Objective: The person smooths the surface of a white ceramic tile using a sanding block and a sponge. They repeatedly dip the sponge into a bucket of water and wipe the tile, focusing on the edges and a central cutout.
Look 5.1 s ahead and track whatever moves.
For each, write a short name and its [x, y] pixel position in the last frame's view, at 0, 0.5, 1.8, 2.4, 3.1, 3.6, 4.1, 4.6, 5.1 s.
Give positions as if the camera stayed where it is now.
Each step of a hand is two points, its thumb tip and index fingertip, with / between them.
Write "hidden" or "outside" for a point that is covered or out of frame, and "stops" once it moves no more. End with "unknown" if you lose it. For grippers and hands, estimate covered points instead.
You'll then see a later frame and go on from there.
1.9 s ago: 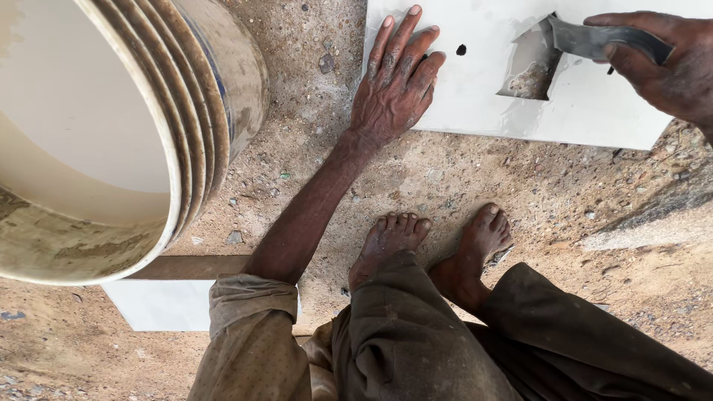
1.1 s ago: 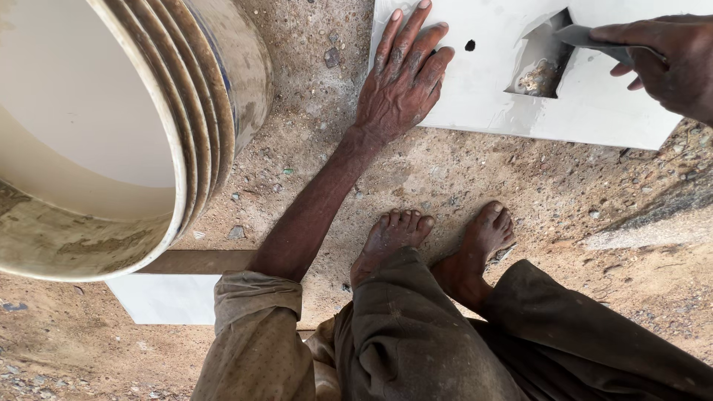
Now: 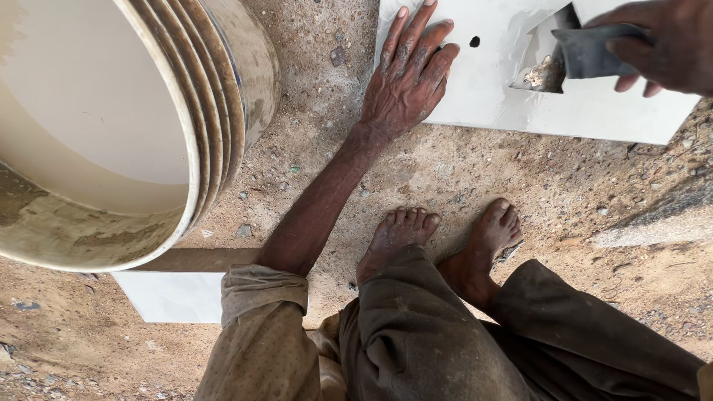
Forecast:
grey sandpaper sheet: [595, 51] [559, 50] [566, 78] [590, 67] [623, 93] [524, 122] [532, 116] [521, 118] [478, 104]
left hand: [442, 63]/[453, 46] [444, 64]/[455, 47] [445, 62]/[458, 40] [446, 60]/[458, 37] [443, 60]/[454, 39] [441, 62]/[453, 42] [437, 64]/[446, 48] [432, 67]/[443, 49] [431, 64]/[437, 46]
right hand: [611, 34]/[593, 20] [587, 47]/[565, 32] [580, 81]/[567, 68] [604, 66]/[588, 51] [629, 90]/[610, 77] [548, 145]/[531, 102] [529, 130]/[522, 113] [529, 133]/[523, 115] [473, 107]/[518, 63]

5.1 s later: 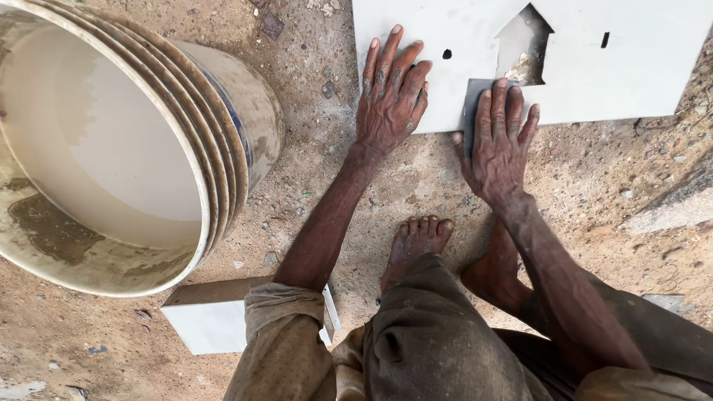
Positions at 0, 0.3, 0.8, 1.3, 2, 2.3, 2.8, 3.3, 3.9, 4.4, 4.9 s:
grey sandpaper sheet: [477, 109] [465, 107] [467, 20] [537, 65] [533, 115] [529, 59] [529, 120] [560, 68] [527, 104] [505, 107] [558, 104]
dark green sponge cloth: hidden hidden hidden hidden hidden hidden hidden hidden hidden [391, 87] [344, 80]
left hand: [423, 81]/[425, 64] [420, 82]/[423, 64] [415, 85]/[415, 66] [412, 85]/[413, 66] [420, 86]/[421, 67] [421, 88]/[423, 69] [420, 86]/[422, 68] [419, 82]/[423, 62] [417, 80]/[421, 61] [397, 72]/[400, 54] [360, 73]/[351, 48]
right hand: [473, 112]/[508, 64] [439, 112]/[481, 70] [436, 64]/[484, 32] [493, 96]/[549, 56] [505, 123]/[535, 62] [511, 90]/[540, 30] [513, 126]/[530, 63] [518, 119]/[547, 61] [506, 134]/[542, 94] [479, 137]/[510, 93] [525, 121]/[571, 80]

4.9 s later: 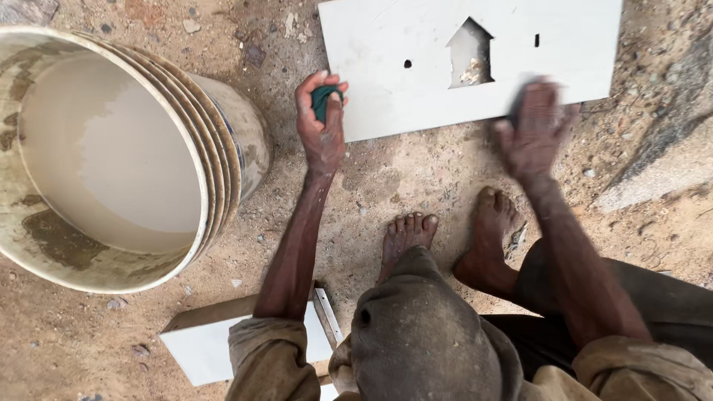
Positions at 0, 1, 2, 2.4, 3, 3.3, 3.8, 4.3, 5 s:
grey sandpaper sheet: [518, 106] [428, 146] [417, 10] [460, 3] [472, 3] [478, 3] [458, 4] outside outside
dark green sponge cloth: [324, 101] [387, 181] [335, 182] [354, 170] [357, 167] [362, 172] [344, 172] [330, 177] [359, 165]
left hand: [337, 94]/[327, 73] [414, 158]/[410, 160] [351, 178]/[322, 155] [370, 168]/[343, 144] [372, 167]/[352, 147] [375, 168]/[352, 146] [360, 167]/[340, 143] [346, 173]/[328, 148] [371, 159]/[354, 139]
right hand: [491, 124]/[526, 85] [445, 141]/[429, 128] [409, 46]/outside [429, 23]/outside [389, 39]/outside [426, 27]/outside [431, 19]/outside outside [384, 30]/outside

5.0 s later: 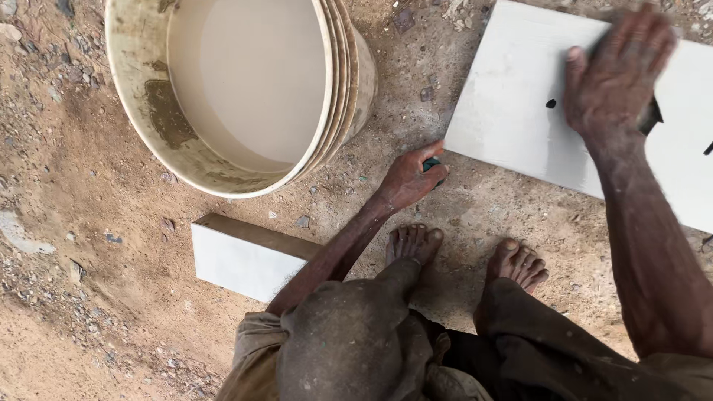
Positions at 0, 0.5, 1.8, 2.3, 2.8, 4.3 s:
grey sandpaper sheet: [610, 42] [502, 49] [493, 76] [447, 134] outside outside
dark green sponge cloth: [431, 167] [436, 174] [412, 185] [410, 184] [380, 173] [395, 186]
left hand: [447, 169]/[440, 140] [447, 166]/[444, 146] [420, 178]/[419, 155] [419, 178]/[416, 156] [396, 160]/[395, 139] [415, 177]/[416, 152]
right hand: [538, 51]/[591, 3] [469, 119]/[464, 67] [463, 124]/[460, 73] [446, 180]/[438, 133] [632, 207]/[704, 203] [648, 195]/[706, 198]

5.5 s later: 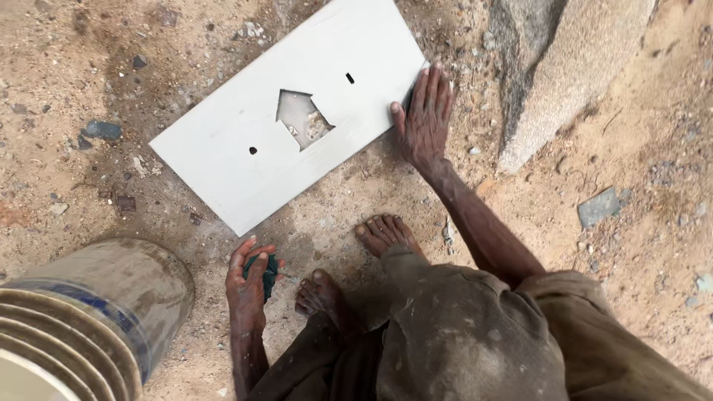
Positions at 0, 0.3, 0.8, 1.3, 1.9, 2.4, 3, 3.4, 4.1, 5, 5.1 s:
grey sandpaper sheet: [417, 91] [343, 157] [333, 146] [374, 119] [321, 207] [235, 187] [236, 183] [235, 162] [275, 143] [270, 132] [279, 130]
dark green sponge cloth: [262, 274] [273, 268] [281, 275] [268, 275] [319, 244] [399, 102] [459, 35] outside [340, 11] [221, 47] outside
white tile panel with house-shaped cutout: [302, 116] [302, 116] [302, 116] [302, 116] [302, 116] [302, 116] [302, 116] [323, 80] [306, 12] [344, 62] [349, 62]
left hand: [262, 256]/[253, 239] [271, 255]/[258, 237] [275, 263]/[265, 247] [265, 261]/[256, 244] [307, 214]/[316, 200] [229, 206]/[252, 192] [224, 200]/[234, 188] [219, 180]/[247, 147] [253, 131]/[267, 102] [265, 150]/[288, 123] [273, 147]/[295, 121]
right hand: [384, 95]/[420, 58] [348, 192]/[333, 152] [348, 192]/[311, 176] [383, 171]/[347, 147] [331, 197]/[321, 182] [393, 114]/[393, 90] [466, 40]/[469, 23] outside [125, 270]/[108, 254] [242, 31]/[202, 41] outside

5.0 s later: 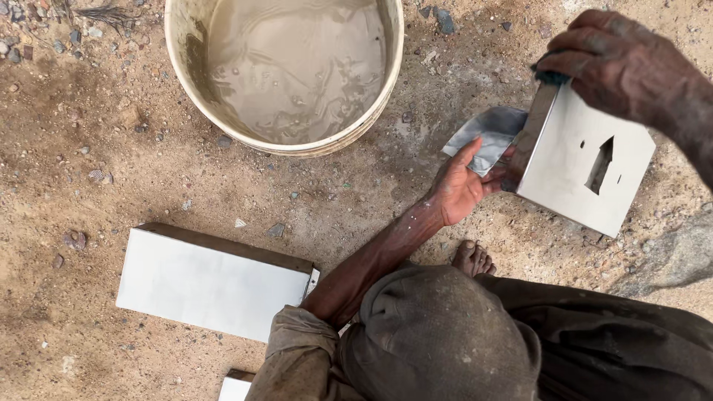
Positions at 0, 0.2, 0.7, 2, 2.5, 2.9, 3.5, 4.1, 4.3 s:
grey sandpaper sheet: [487, 136] [491, 142] [482, 140] [468, 135] [424, 140] [403, 136] [378, 139] [393, 134] [395, 135]
dark green sponge cloth: [551, 75] [573, 33] [518, 190] [383, 42] [453, 170] [467, 155] [465, 130] [462, 103] [505, 102]
white tile panel with house-shaped cutout: [598, 159] [597, 163] [593, 149] [578, 164] [559, 170] [552, 171] [541, 171] [552, 172] [555, 172]
left hand: [477, 140]/[495, 145] [483, 144]/[498, 149] [474, 147]/[484, 150] [475, 144]/[469, 141] [434, 148]/[437, 153] [416, 143]/[414, 143] [403, 145]/[380, 156] [413, 142]/[389, 138] [419, 143]/[399, 141]
right hand: [574, 83]/[551, 61] [589, 49]/[570, 30] [547, 181]/[505, 168] [405, 79]/[383, 41] [453, 196]/[459, 164] [454, 176]/[459, 150] [438, 110]/[446, 75] [465, 127]/[471, 96] [488, 126]/[499, 100]

